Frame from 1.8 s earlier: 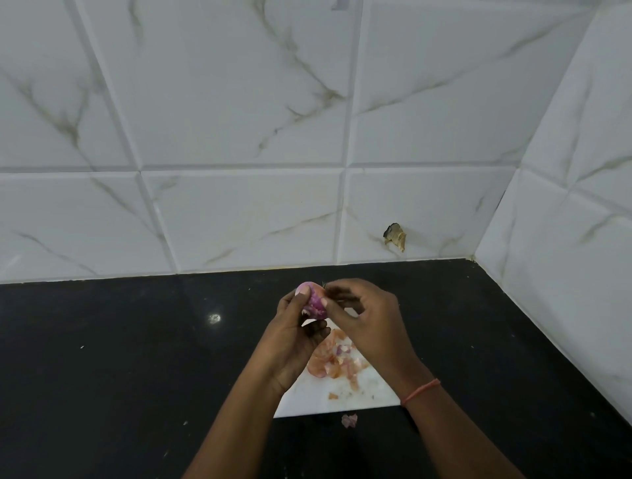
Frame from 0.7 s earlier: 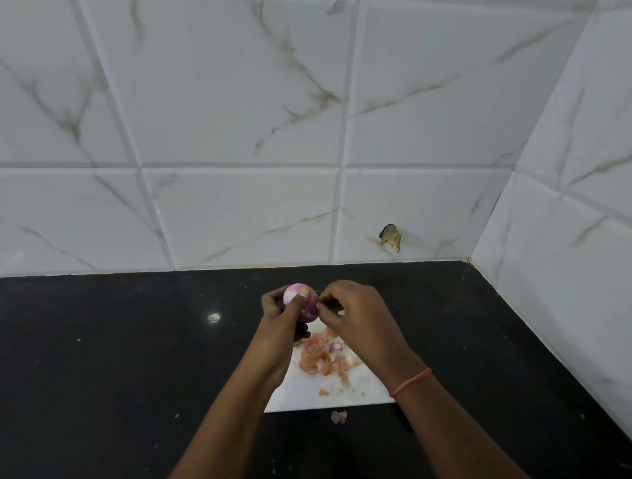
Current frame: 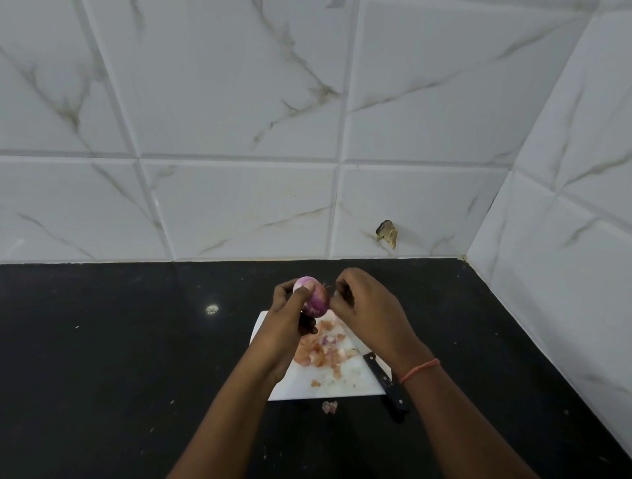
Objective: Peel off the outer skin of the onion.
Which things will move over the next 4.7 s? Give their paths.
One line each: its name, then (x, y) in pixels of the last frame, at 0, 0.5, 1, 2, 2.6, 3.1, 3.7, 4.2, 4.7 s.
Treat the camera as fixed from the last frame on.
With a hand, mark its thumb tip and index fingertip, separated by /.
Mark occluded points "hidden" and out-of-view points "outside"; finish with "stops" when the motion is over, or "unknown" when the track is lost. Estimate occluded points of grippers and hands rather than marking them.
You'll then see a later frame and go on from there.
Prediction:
red onion: (311, 296) (305, 294) (304, 293) (304, 294) (300, 291) (300, 292) (299, 291) (300, 293) (309, 295)
left hand: (309, 285)/(309, 282) (305, 285)/(311, 280) (304, 287)/(310, 279) (306, 288)/(311, 280) (303, 283)/(305, 275) (306, 283)/(302, 273) (302, 280)/(296, 271) (301, 281)/(299, 274) (297, 283)/(321, 285)
right hand: (332, 292)/(339, 296) (312, 303)/(315, 291) (311, 298)/(313, 290) (311, 300)/(316, 295) (311, 302)/(315, 288) (315, 299)/(314, 290) (312, 302)/(313, 293) (307, 295)/(312, 287) (347, 292)/(341, 293)

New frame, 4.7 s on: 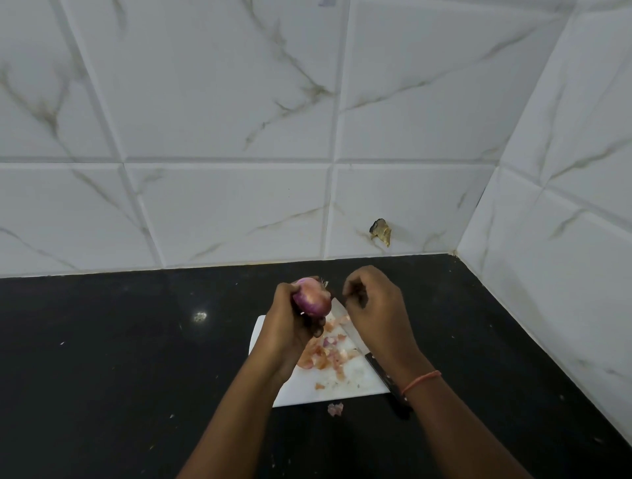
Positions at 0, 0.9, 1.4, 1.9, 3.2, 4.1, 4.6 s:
left hand: (300, 286)/(324, 286) (306, 277)/(326, 292) (302, 276)/(327, 295) (301, 280)/(321, 283) (312, 287)/(313, 276) (293, 274)/(317, 294) (292, 272)/(320, 316)
right hand: (351, 292)/(346, 293) (328, 292)/(325, 288) (346, 279)/(338, 284) (334, 293)/(332, 289) (331, 289)/(327, 287) (327, 296)/(318, 278) (323, 296)/(317, 290)

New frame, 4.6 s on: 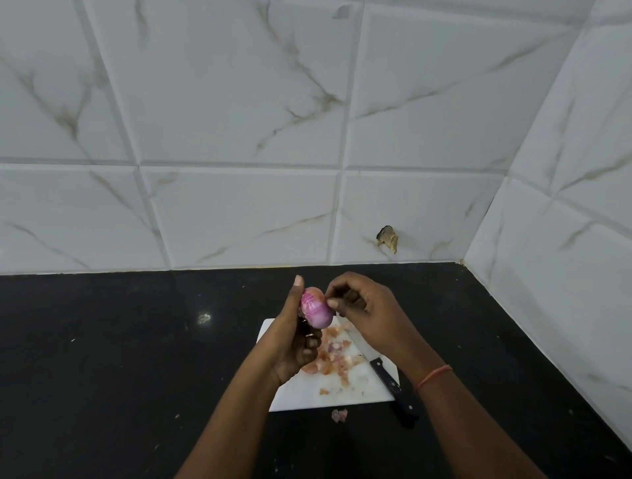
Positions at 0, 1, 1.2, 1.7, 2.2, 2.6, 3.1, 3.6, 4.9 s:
left hand: (300, 276)/(327, 321) (310, 285)/(329, 300) (307, 285)/(328, 295) (312, 293)/(322, 284) (312, 294)/(330, 297) (308, 295)/(321, 301) (313, 296)/(321, 287) (331, 310)/(319, 278) (338, 320)/(315, 280)
right hand: (330, 301)/(325, 295) (322, 305)/(325, 300) (328, 297)/(329, 295) (331, 300)/(333, 297) (340, 300)/(336, 296) (350, 296)/(346, 292) (346, 294)/(352, 288) (331, 296)/(332, 286) (329, 297)/(334, 289)

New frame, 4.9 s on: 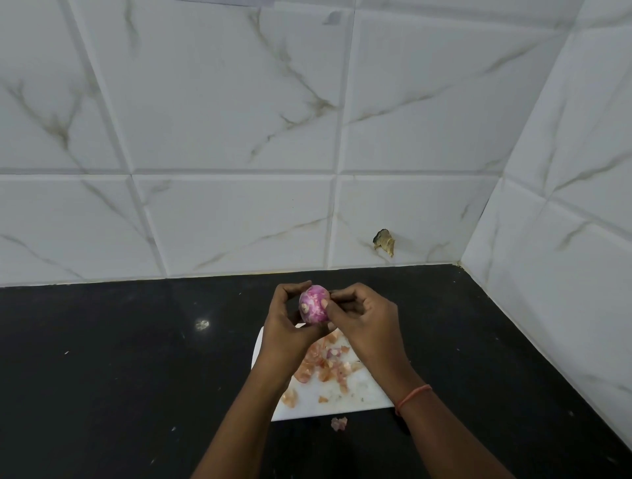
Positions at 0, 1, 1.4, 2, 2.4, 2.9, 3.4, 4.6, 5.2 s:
right hand: (325, 305)/(331, 296) (348, 302)/(345, 294) (326, 308)/(327, 304) (325, 308)/(329, 308) (335, 301)/(340, 303) (323, 300)/(326, 300) (340, 302)/(339, 304) (313, 313)/(317, 299) (318, 310)/(320, 299)

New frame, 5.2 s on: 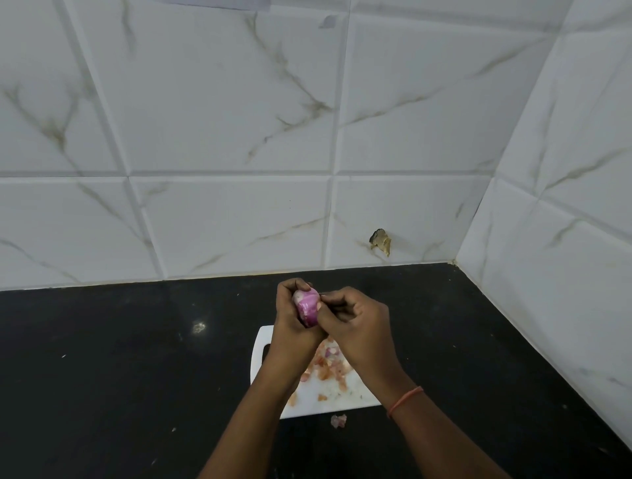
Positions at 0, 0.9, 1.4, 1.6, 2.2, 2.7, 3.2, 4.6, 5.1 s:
left hand: (335, 323)/(313, 291) (334, 319)/(312, 283) (334, 327)/(308, 283) (336, 326)/(309, 282) (313, 299)/(322, 286) (317, 302)/(317, 276) (323, 304)/(321, 279) (325, 311)/(312, 285) (323, 318)/(313, 285)
right hand: (317, 308)/(319, 297) (318, 304)/(318, 295) (326, 298)/(329, 289) (316, 301)/(319, 295) (327, 300)/(327, 295) (324, 297)/(322, 290) (328, 300)/(325, 296) (329, 304)/(324, 307) (327, 296)/(325, 293)

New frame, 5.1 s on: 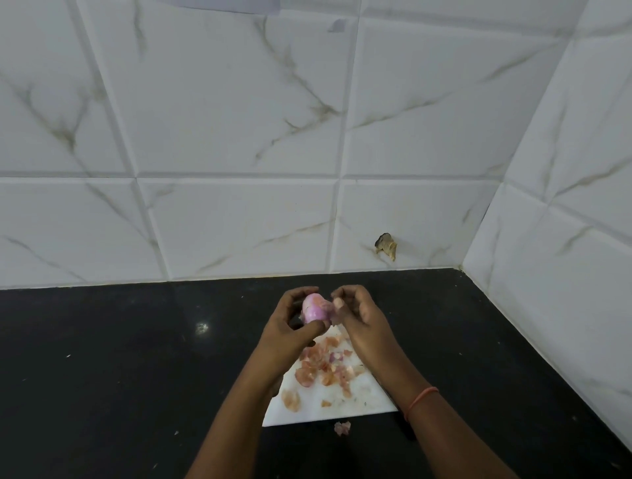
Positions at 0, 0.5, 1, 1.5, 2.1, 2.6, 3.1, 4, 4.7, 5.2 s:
left hand: (328, 324)/(319, 290) (327, 333)/(309, 295) (331, 332)/(311, 295) (330, 338)/(314, 299) (334, 339)/(318, 301) (337, 335)/(323, 300) (334, 336)/(324, 298) (328, 333)/(323, 292) (324, 343)/(323, 295) (333, 331)/(328, 295)
right hand: (333, 302)/(331, 298) (339, 301)/(338, 296) (312, 319)/(322, 300) (326, 318)/(320, 305) (335, 314)/(330, 314) (338, 317)/(331, 319) (333, 316)/(328, 317) (329, 313)/(328, 300) (332, 318)/(331, 315) (339, 311)/(333, 311)

